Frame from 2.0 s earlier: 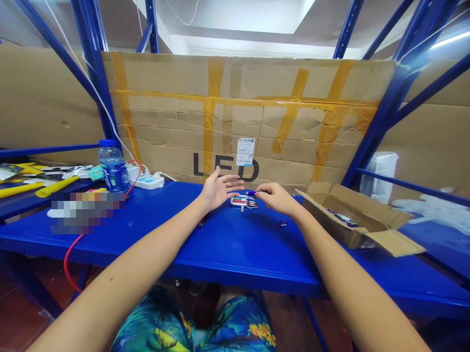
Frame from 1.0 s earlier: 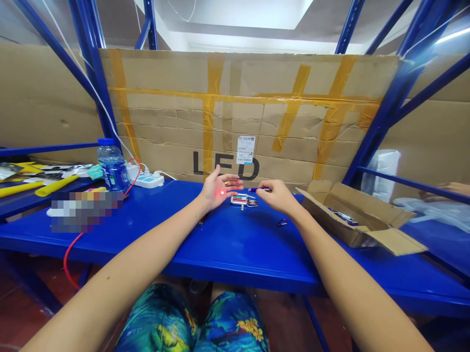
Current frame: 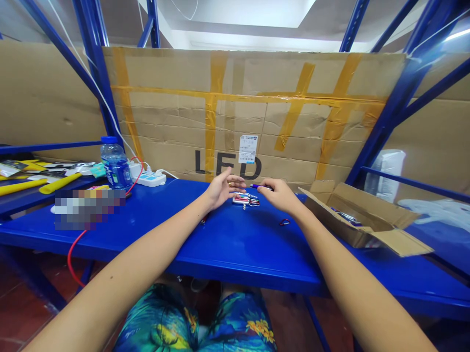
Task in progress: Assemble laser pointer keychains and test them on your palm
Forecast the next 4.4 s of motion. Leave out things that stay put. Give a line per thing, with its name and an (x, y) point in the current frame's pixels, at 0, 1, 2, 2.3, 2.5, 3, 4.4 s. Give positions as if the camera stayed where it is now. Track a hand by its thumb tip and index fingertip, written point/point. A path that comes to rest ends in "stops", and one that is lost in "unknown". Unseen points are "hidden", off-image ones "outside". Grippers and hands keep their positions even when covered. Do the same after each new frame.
blue laser pointer keychain: (257, 187) (248, 191) (245, 188) (242, 192) stops
left hand: (232, 166)/(243, 181) (244, 196)/(244, 196) (238, 188)/(240, 186) (237, 190)/(238, 190) (237, 191)/(238, 192) (235, 192)/(238, 193) (241, 190)/(242, 193)
right hand: (259, 188)/(260, 195) (255, 198)/(254, 192) (255, 189)/(253, 191) (253, 192)/(251, 194) (254, 192)/(252, 194) (255, 193)/(251, 195) (255, 191)/(249, 191)

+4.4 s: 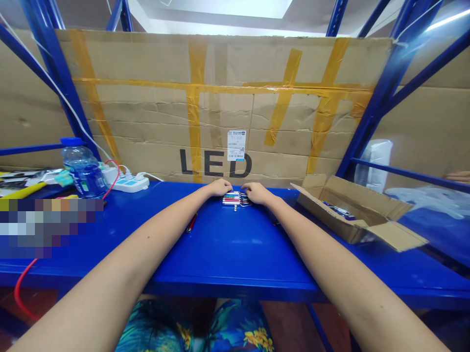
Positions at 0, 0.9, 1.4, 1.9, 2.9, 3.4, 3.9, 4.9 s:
red laser pointer: (192, 224) (192, 224) (192, 224) (215, 223) (259, 203) (252, 202) (247, 199) (252, 202)
left hand: (232, 189)/(233, 193) (231, 185)/(233, 190) (205, 216)/(198, 212) (218, 221)/(220, 219) (234, 208)/(233, 212) (230, 210)/(236, 214) (239, 201)/(240, 201) (233, 211)/(239, 213)
right hand: (247, 190)/(240, 190) (247, 190)/(242, 190) (234, 189)/(235, 195) (215, 229)/(220, 228) (264, 209)/(266, 213) (254, 208)/(252, 208) (245, 203)/(250, 204) (253, 209)/(247, 209)

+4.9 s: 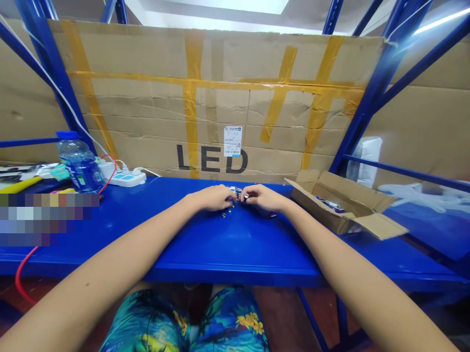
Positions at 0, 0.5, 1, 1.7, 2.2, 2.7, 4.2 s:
small laser pointer end cap: hidden hidden hidden (185, 218) (178, 212) (223, 199) hidden
left hand: (229, 204)/(234, 207) (229, 207)/(227, 207) (237, 199)/(236, 202) (208, 203)/(200, 203) (182, 211)/(186, 210) (231, 202)/(234, 199) (228, 215)/(229, 216)
right hand: (248, 202)/(242, 202) (247, 204)/(241, 205) (245, 200)/(242, 201) (245, 201)/(241, 200) (244, 202)/(241, 202) (239, 207)/(236, 208) (243, 205)/(236, 205)

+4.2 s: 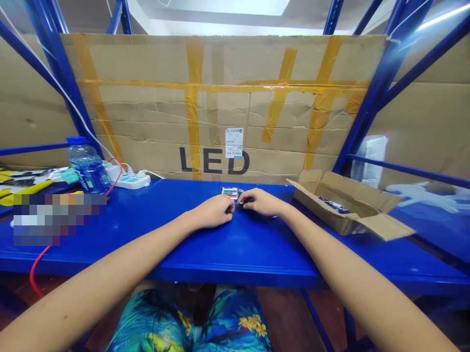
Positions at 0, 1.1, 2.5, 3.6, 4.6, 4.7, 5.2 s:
left hand: (230, 215)/(232, 216) (236, 201)/(239, 198) (235, 199)/(232, 200) (234, 200)/(232, 202) (232, 201)/(232, 202) (232, 201)/(231, 202) (232, 203)/(233, 205)
right hand: (245, 206)/(238, 206) (237, 208)/(234, 207) (234, 200)/(236, 201) (237, 204)/(237, 199) (237, 200)/(237, 201) stops

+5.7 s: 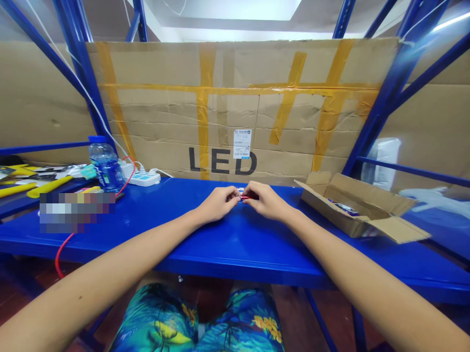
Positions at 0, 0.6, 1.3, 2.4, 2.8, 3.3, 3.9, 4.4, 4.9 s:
red laser pointer: (246, 197) (246, 196) (245, 197) (251, 205) (252, 205) (246, 195) (250, 197) (268, 188) (261, 192)
red keychain clip: hidden hidden hidden hidden hidden (280, 216) (280, 216) (282, 217) (255, 192)
left hand: (239, 199)/(238, 201) (241, 200)/(241, 201) (241, 199)/(241, 202) (247, 206)/(254, 205) (247, 206)/(251, 207) (244, 193)/(243, 192) (243, 191)/(241, 193) (285, 221)/(282, 216) (255, 193)/(256, 196)
right hand: (244, 200)/(246, 199) (244, 195)/(251, 205) (244, 198)/(244, 202) (249, 205)/(253, 210) (250, 205)/(254, 211) (244, 190)/(241, 198) (247, 199)/(249, 201) (264, 190)/(267, 194) (257, 191)/(264, 197)

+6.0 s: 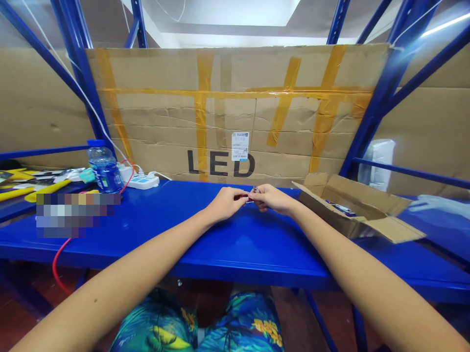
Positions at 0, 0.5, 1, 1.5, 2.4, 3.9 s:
red keychain clip: (243, 197) (242, 196) (240, 188) stops
left hand: (248, 198)/(253, 200) (247, 197)/(251, 199) (241, 190)/(245, 192) (240, 188)/(243, 191) (240, 190)/(243, 195) (241, 192)/(244, 191)
right hand: (245, 195)/(255, 200) (244, 195)/(253, 198) (252, 195)/(253, 196) (243, 200)/(248, 201) (241, 201)/(244, 201) (247, 199)/(249, 199)

